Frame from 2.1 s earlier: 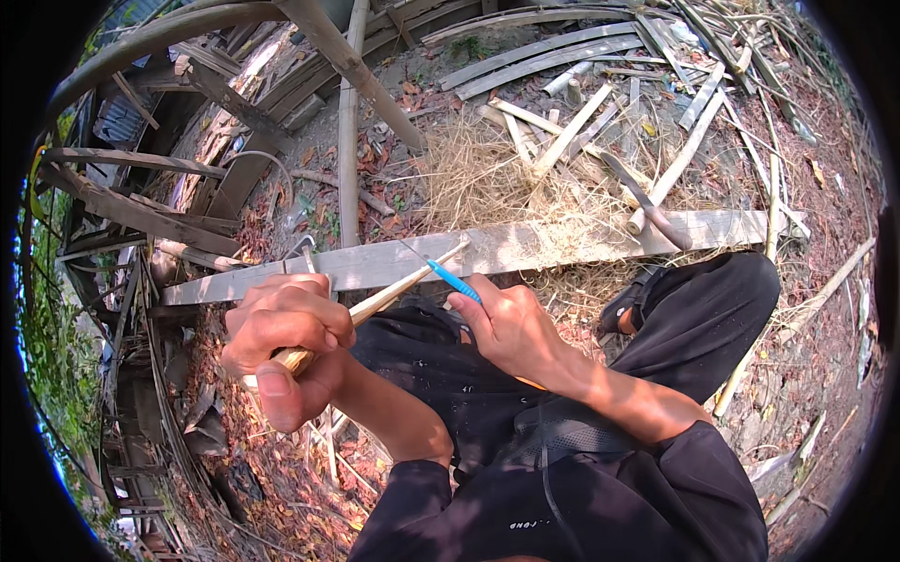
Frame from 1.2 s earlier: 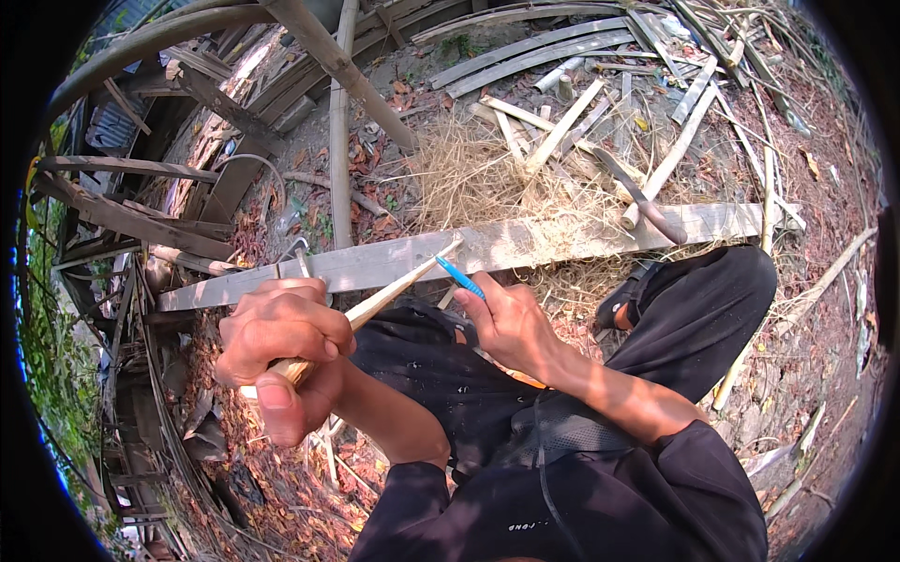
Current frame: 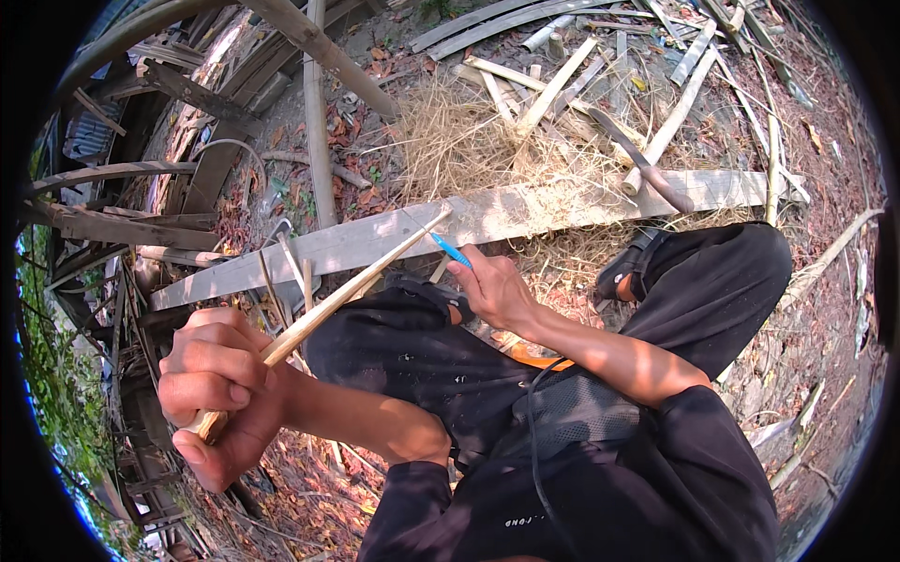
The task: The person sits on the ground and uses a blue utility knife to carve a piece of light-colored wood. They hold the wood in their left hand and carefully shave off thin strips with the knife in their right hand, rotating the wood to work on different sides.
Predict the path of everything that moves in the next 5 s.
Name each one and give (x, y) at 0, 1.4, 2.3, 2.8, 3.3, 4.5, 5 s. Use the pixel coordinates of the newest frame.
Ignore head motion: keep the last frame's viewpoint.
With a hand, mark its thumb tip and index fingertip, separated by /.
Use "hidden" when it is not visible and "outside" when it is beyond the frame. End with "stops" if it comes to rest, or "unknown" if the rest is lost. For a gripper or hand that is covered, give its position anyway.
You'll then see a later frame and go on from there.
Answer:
light-colored wooden stick: (323, 309) (290, 327) (283, 353) (285, 348) (293, 340) (286, 345) (283, 341)
blue utility knife: (446, 247) (457, 217) (354, 358) (371, 338) (428, 276) (427, 283) (395, 299)
left hand: (192, 451)/(232, 403) (175, 449)/(197, 401) (211, 458)/(216, 391) (194, 433)/(215, 390) (196, 430)/(211, 382) (184, 410)/(218, 389) (185, 418)/(208, 391)
right hand: (458, 261)/(470, 275) (460, 233)/(470, 237) (387, 406)/(422, 383) (400, 369)/(430, 354) (434, 308)/(457, 302) (441, 307)/(467, 311) (410, 336)/(443, 332)

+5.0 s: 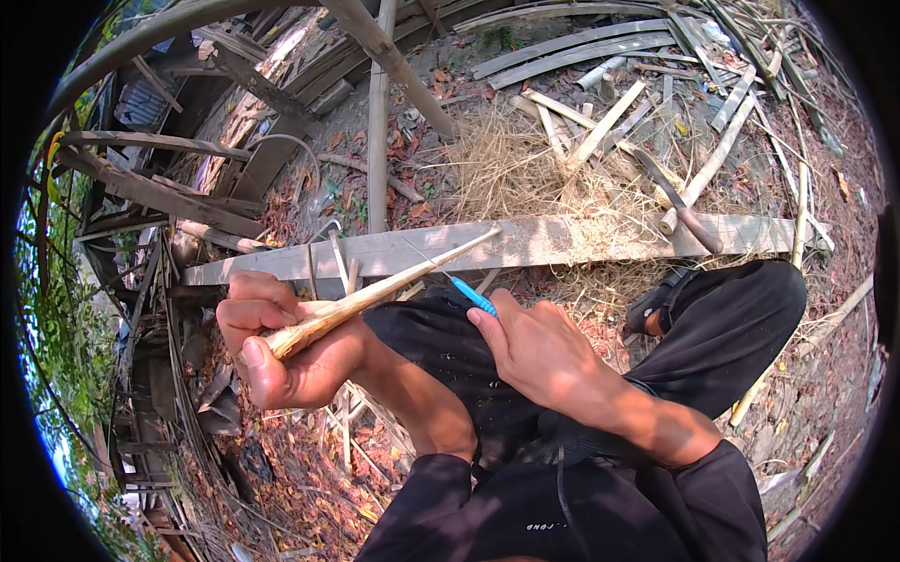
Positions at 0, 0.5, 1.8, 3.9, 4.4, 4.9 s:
light-colored wooden stick: (371, 295) (377, 289) (383, 269) (359, 272) (336, 266) (348, 274)
blue utility knife: (461, 287) (483, 270) (483, 243) (502, 244) (515, 238) (454, 261)
left hand: (257, 347)/(281, 331) (253, 336)/(283, 338) (229, 326)/(261, 325) (214, 320)/(252, 324) (212, 302)/(242, 292) (209, 300)/(242, 291)
right hand: (471, 320)/(498, 322) (492, 288)/(504, 291) (488, 266)/(499, 268) (507, 263)/(516, 269) (514, 247)/(525, 257) (460, 281)/(475, 282)

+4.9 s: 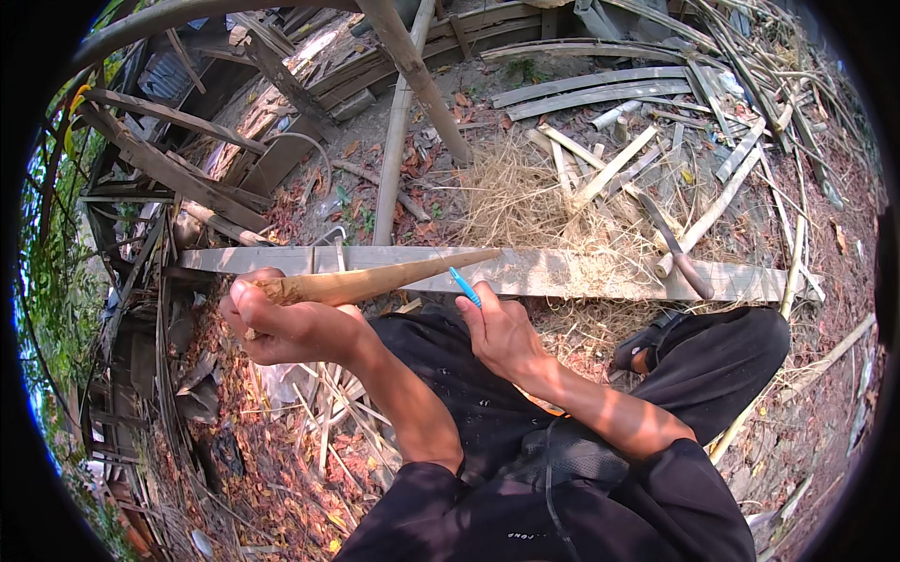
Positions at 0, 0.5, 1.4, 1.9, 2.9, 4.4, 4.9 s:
light-colored wooden stick: (371, 281) (378, 278) (397, 272) (384, 273) (376, 285) (418, 288) (438, 278)
blue utility knife: (461, 282) (499, 272) (510, 272) (503, 273) (430, 300) (426, 322) (479, 292)
left hand: (233, 284)/(265, 281) (243, 285)/(273, 279) (257, 288)/(300, 279) (259, 289)/(294, 291) (253, 282)/(294, 303) (303, 289)/(318, 287) (302, 285)/(327, 264)
right hand: (466, 303)/(478, 305) (496, 286)/(506, 295) (505, 279)/(514, 287) (511, 284)/(519, 292) (438, 325)/(459, 324) (451, 353)/(475, 350) (494, 323)/(505, 308)

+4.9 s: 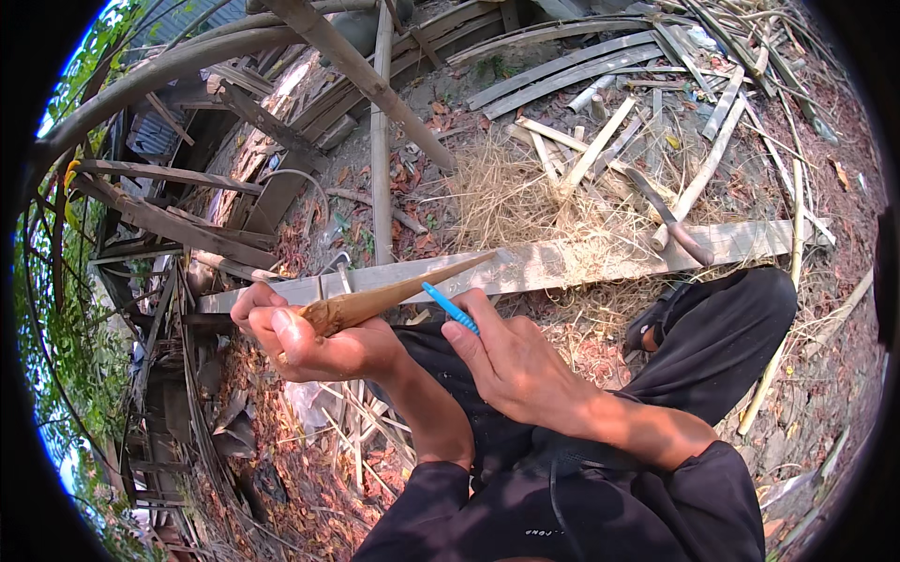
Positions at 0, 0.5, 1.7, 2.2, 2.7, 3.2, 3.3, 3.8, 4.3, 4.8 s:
light-colored wooden stick: (385, 296) (380, 296) (373, 294) (375, 297) (375, 295) (364, 309) (378, 289) (376, 299) stops
blue utility knife: (442, 301) (515, 265) (497, 284) (499, 280) (513, 268) (455, 292) (538, 294) (500, 292) (501, 278) (489, 269)
left hand: (270, 321)/(293, 299) (267, 321)/(286, 305) (252, 332)/(272, 319) (261, 333)/(287, 327) (254, 333)/(275, 319) (262, 337)/(279, 319) (260, 320)/(280, 300) (267, 329)/(293, 324) (255, 331)/(270, 312) (256, 333)/(278, 320)
right hand: (458, 327)/(471, 312) (519, 285)/(529, 293) (501, 302)/(515, 312) (498, 294)/(512, 301) (512, 280)/(524, 293) (477, 309)/(496, 315) (522, 303)/(538, 310) (495, 306)/(507, 320) (502, 290)/(515, 312) (495, 283)/(506, 295)

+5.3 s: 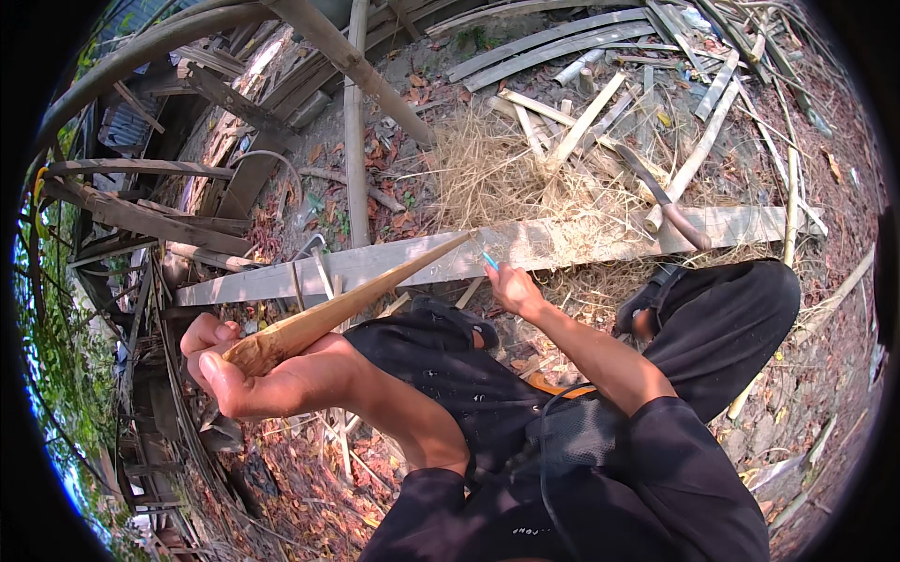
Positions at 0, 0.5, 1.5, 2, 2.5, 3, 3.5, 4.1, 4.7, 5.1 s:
light-colored wooden stick: (343, 306) (334, 311) (332, 319) (339, 333) (347, 318) (339, 319) (339, 310) (340, 308) (336, 309) (350, 299)
blue utility knife: (489, 259) (491, 250) (497, 280) (425, 308) (428, 283) (471, 282) (488, 250) (469, 257) (479, 245) (496, 247)
left hand: (204, 365)/(228, 345) (194, 381)/(218, 361) (214, 369)/(242, 358) (235, 373)/(262, 364) (231, 362)/(255, 333) (223, 357)/(237, 317) (213, 371)/(227, 331) (199, 387)/(201, 344) (190, 384)/(211, 357) (198, 392)/(234, 373)
right hand: (491, 265)/(500, 274) (491, 260)/(501, 271) (489, 298)/(502, 305) (433, 334)/(451, 324) (447, 309)/(457, 320) (488, 295)/(502, 303) (488, 263)/(500, 273) (473, 270)/(484, 274) (479, 253)/(489, 266) (487, 258)/(499, 267)

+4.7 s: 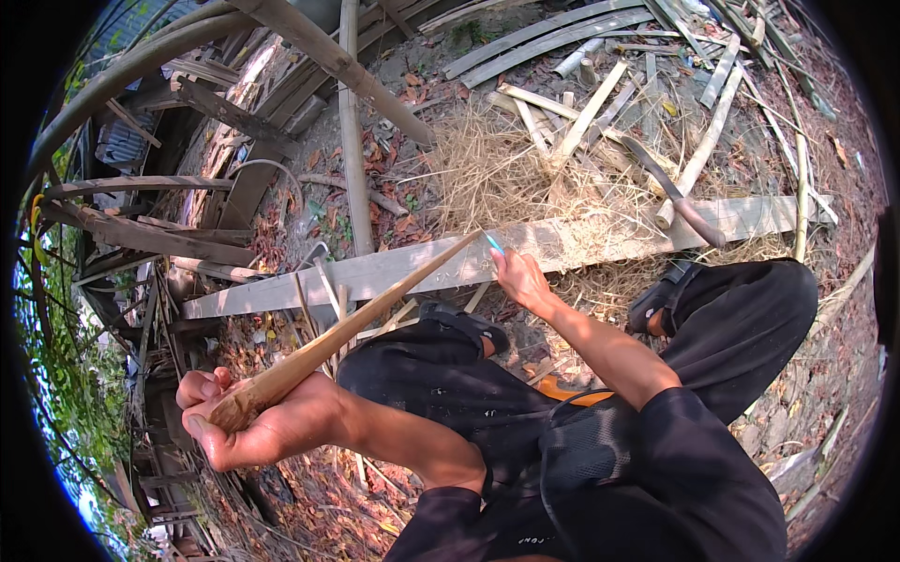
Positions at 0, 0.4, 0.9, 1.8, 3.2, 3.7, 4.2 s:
light-colored wooden stick: (340, 333) (354, 325) (322, 360) (330, 377) (354, 364) (382, 349) (432, 407)
blue utility knife: (494, 243) (512, 244) (405, 334) (377, 353) (499, 296) (495, 281) (440, 397)
left hand: (189, 422)/(209, 390) (197, 435)/(233, 409) (210, 415)/(236, 397) (238, 425)/(270, 402) (258, 408)/(280, 388) (244, 413)/(286, 397) (297, 507)/(296, 486)
right hand: (494, 252)/(504, 265) (503, 257)/(514, 265) (426, 354)/(449, 346) (413, 418)/(439, 402) (499, 312)/(517, 319) (498, 316)/(509, 323) (465, 424)/(488, 412)

